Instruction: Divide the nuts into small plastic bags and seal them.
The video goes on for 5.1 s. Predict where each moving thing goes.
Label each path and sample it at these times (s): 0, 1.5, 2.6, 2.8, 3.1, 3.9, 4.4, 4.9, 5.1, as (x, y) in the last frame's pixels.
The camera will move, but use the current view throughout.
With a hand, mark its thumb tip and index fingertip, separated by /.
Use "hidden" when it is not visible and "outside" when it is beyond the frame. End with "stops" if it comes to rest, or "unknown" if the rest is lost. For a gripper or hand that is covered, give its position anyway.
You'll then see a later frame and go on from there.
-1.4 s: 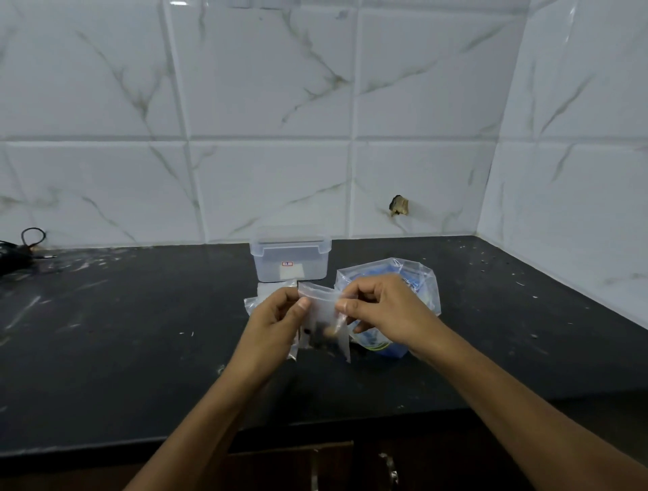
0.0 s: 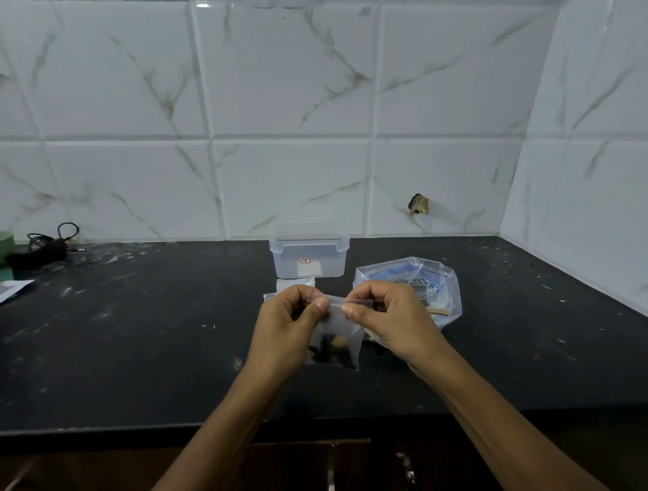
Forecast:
small clear zip bag of nuts: (336, 334) (329, 324) (335, 341) (326, 331) (324, 332) (321, 329) (322, 327) (299, 330) (290, 335)
left hand: (324, 300)/(327, 307) (306, 297)/(311, 307) (332, 307)/(337, 307) (323, 305)/(326, 309) (310, 301)/(321, 311) (305, 298)/(318, 303) (301, 301)/(311, 302) (286, 340)/(289, 340) (281, 342)/(277, 341)
right hand: (343, 307)/(342, 306) (352, 302)/(348, 300) (337, 310)/(333, 307) (342, 307)/(337, 303) (348, 308)/(341, 304) (350, 299)/(341, 304) (347, 300)/(337, 308) (313, 337)/(313, 321) (302, 355)/(304, 336)

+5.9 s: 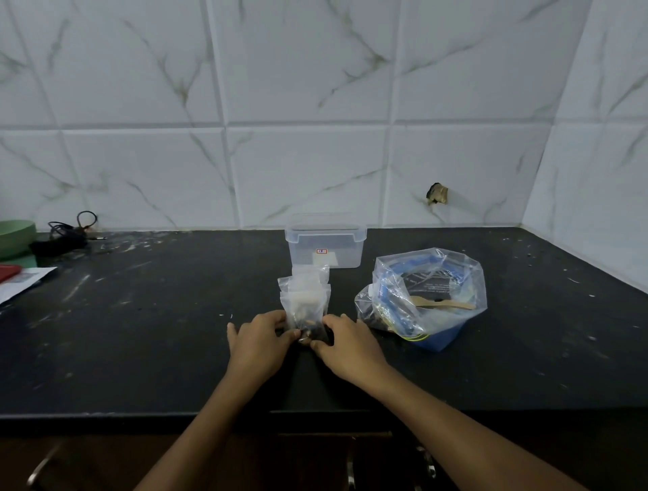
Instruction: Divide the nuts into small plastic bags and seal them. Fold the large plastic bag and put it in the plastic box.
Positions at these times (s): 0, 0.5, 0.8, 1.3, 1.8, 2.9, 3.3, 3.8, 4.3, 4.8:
small clear zip bag of nuts: (306, 317) (335, 322) stops
large zip bag with blue seal: (424, 300) (424, 300) (424, 300) (429, 299) (434, 300) (431, 290) (431, 282) (430, 298) (431, 284) (429, 282)
beige spoon: (438, 303) (438, 303) (438, 303) (436, 289) (445, 370) (440, 370) stops
left hand: (297, 325)/(288, 337) (290, 320)/(274, 301) (343, 289)/(339, 279) (383, 296)/(382, 302) (379, 296)/(381, 299) (388, 277)/(386, 283) (376, 272)/(377, 269) (372, 270)/(367, 266) (377, 263)/(383, 266) (365, 259)/(362, 255)
right hand: (309, 338)/(319, 330) (318, 333)/(323, 329) (445, 271)/(437, 276) (468, 277)/(460, 271) (474, 369)/(469, 369) (475, 299)/(469, 288) (498, 241)/(475, 266) (495, 283)/(489, 278) (474, 274)/(481, 275) (498, 260)/(499, 257)

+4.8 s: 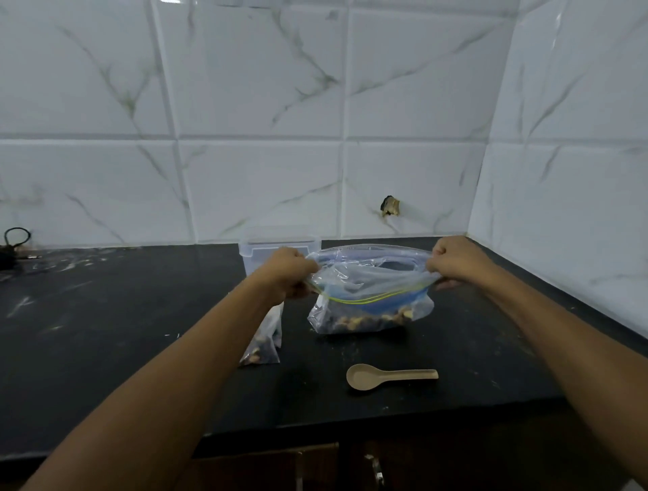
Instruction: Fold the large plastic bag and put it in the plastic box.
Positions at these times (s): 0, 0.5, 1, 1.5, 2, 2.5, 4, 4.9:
large zip bag with blue seal: (371, 292) (366, 292) (375, 291) (377, 291) (382, 289) (384, 290) (382, 284) (381, 254)
left hand: (314, 271)/(310, 267) (296, 269)/(299, 266) (305, 272)/(312, 270) (320, 256)/(322, 271) (339, 254)/(348, 266) (330, 268)/(319, 271) (318, 267)/(315, 266) (317, 237)/(306, 240)
right hand: (436, 268)/(435, 266) (415, 270)/(415, 267) (419, 255)/(418, 263) (428, 271)/(433, 279) (416, 267)/(410, 267) (429, 251)/(425, 251) (445, 247)/(444, 243) (460, 225)/(445, 225)

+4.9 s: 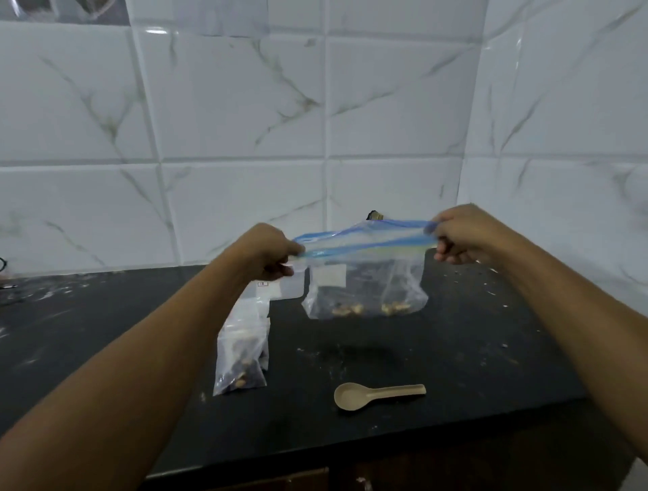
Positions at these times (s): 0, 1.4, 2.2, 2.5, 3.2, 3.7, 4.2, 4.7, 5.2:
large zip bag with blue seal: (364, 271) (374, 275) (380, 312) (384, 296) (376, 278) (376, 279) (363, 282) stops
left hand: (300, 257)/(290, 261) (298, 325)/(304, 329) (456, 266)/(437, 244) (446, 225)/(440, 228) (384, 223)/(375, 194) (306, 244)/(306, 243) (301, 254)/(301, 263) (304, 204)/(313, 214) (289, 208)/(292, 209)
right hand: (438, 240)/(425, 241) (344, 194)/(354, 204) (416, 318)/(416, 307) (416, 318)/(418, 320) (442, 223)/(440, 221) (322, 206)/(320, 175) (302, 192)/(304, 192) (444, 201)/(458, 195) (437, 207)/(440, 212)

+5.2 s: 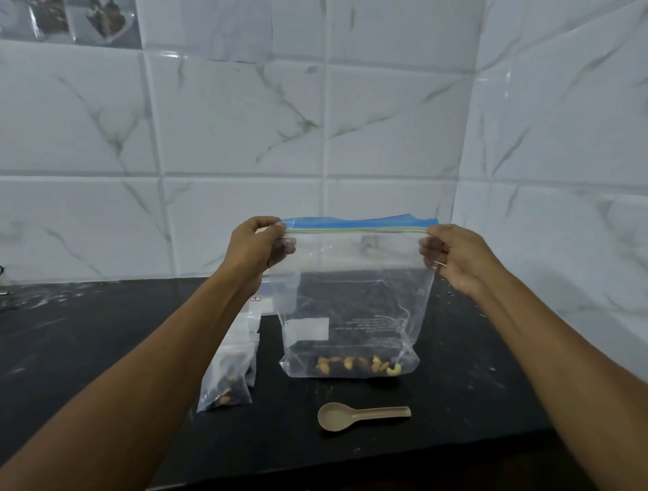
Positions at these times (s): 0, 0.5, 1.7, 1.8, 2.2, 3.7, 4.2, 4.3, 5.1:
large zip bag with blue seal: (354, 298) (355, 296) (355, 302) (351, 302) (346, 301) (346, 303) (346, 310) stops
left hand: (282, 226)/(285, 227) (297, 218)/(301, 222) (327, 235)/(321, 235) (318, 235)/(314, 235) (292, 235)/(289, 236) (272, 237)/(279, 239) (280, 262)/(284, 255) (279, 259)/(283, 257) (274, 262)/(275, 253)
right hand: (425, 229)/(428, 234) (417, 231)/(420, 220) (341, 238)/(344, 239) (357, 240)/(362, 241) (413, 240)/(422, 246) (417, 240)/(411, 238) (412, 263)/(407, 254) (412, 259)/(407, 258) (420, 264)/(412, 262)

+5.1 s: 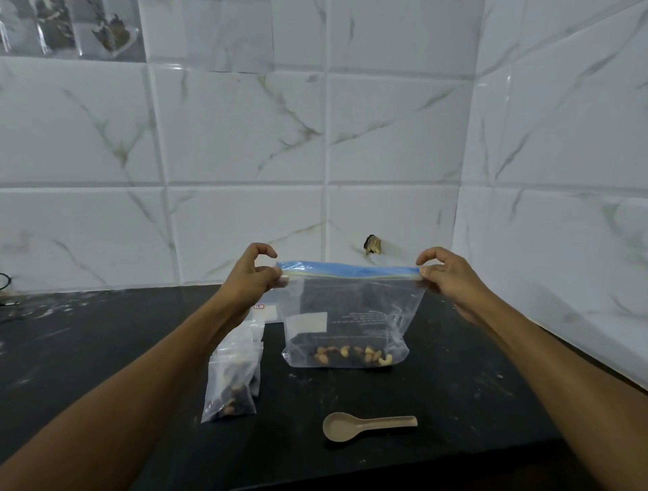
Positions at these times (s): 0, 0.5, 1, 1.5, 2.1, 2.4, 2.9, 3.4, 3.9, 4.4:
large zip bag with blue seal: (347, 316) (347, 323) (352, 334) (348, 335) (353, 336) (347, 348) (346, 347) (348, 346) (351, 342) (350, 340)
left hand: (277, 270)/(278, 261) (290, 291)/(292, 278) (285, 288)/(286, 292) (274, 296)/(286, 294) (286, 306)/(287, 308) (286, 310)/(287, 310) (317, 344)/(310, 302) (306, 329)/(300, 323) (299, 304)/(293, 306) (297, 312)/(298, 317)
right hand: (424, 270)/(415, 268) (409, 290)/(405, 280) (416, 284)/(412, 281) (417, 290)/(409, 289) (408, 297)/(408, 298) (392, 317)/(397, 309) (366, 324)/(374, 309) (383, 328)/(386, 315) (392, 327)/(393, 318) (384, 311)/(387, 321)

